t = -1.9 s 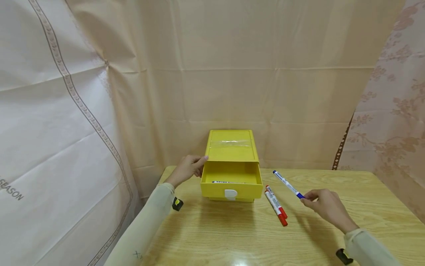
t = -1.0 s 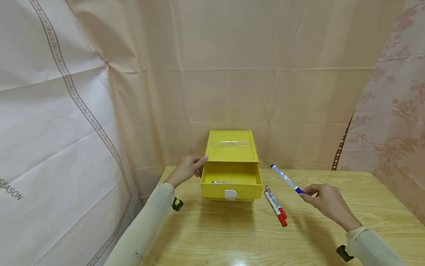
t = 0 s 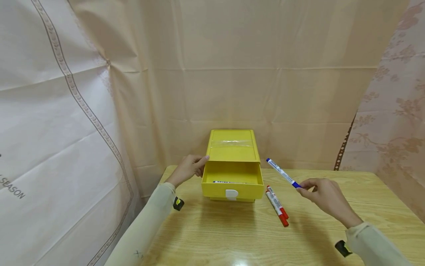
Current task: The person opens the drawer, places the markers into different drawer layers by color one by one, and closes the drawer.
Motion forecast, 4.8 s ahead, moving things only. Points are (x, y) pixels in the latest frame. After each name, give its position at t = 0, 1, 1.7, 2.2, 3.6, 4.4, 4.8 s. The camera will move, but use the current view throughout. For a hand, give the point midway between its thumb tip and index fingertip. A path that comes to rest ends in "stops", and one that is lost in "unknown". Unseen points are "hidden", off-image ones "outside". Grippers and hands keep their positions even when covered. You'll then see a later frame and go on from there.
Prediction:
blue-capped white marker: (284, 174) (274, 169) (265, 166) (259, 164) (243, 167) (236, 174) (237, 180)
right hand: (298, 191) (289, 185) (282, 181) (276, 179) (261, 178) (256, 179) (255, 179)

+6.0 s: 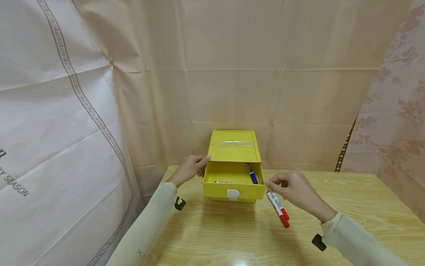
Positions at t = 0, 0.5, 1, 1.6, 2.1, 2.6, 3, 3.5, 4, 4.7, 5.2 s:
yellow drawer with white tab handle: (234, 185) (234, 185) (234, 185) (234, 186) (234, 183) (234, 176) (234, 172) stops
right hand: (267, 187) (261, 203) (244, 205) (231, 198) (231, 193) (231, 184) (231, 176) (231, 172) (231, 171) (238, 185) (239, 191)

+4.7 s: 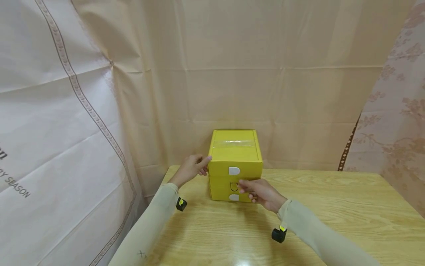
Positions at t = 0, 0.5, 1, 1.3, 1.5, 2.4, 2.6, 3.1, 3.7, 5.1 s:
yellow drawer with wire loop handle: (234, 190) (234, 190) (235, 189) (235, 190) (234, 191) (234, 200) stops
right hand: (239, 185) (240, 191) (236, 191) (237, 192) (236, 196) (235, 214) (235, 217) (236, 220) (256, 221) (286, 209)

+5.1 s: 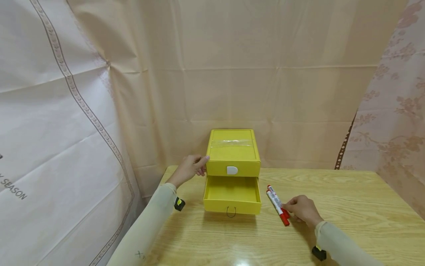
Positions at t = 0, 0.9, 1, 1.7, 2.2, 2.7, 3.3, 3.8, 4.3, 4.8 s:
red-capped white marker: (278, 201) (282, 202) (282, 202) (285, 199) (285, 198) (286, 195) (284, 193) (281, 192) (277, 193) (272, 193)
right hand: (284, 208) (287, 212) (288, 211) (290, 208) (292, 207) (292, 205) (290, 202) (286, 202) (284, 202) (280, 203)

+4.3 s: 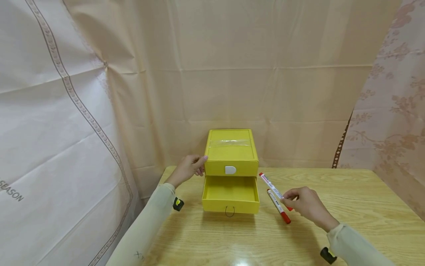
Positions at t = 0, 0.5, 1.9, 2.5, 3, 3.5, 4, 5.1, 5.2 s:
red-capped white marker: (275, 191) (270, 192) (243, 186) (232, 189) (229, 196) (233, 192) (228, 198) hidden hidden
right hand: (282, 201) (278, 202) (254, 196) (244, 196) (241, 198) (243, 197) (251, 193) (281, 209) (282, 210)

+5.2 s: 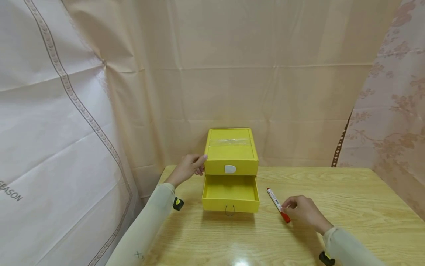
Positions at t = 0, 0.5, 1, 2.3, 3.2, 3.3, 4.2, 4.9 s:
red-capped white marker: (278, 205) (278, 205) (280, 205) (282, 206) (281, 197) (281, 196) (279, 193) (279, 189)
right hand: (282, 209) (286, 215) (285, 219) (288, 219) (289, 212) (289, 211) (286, 206) (284, 204)

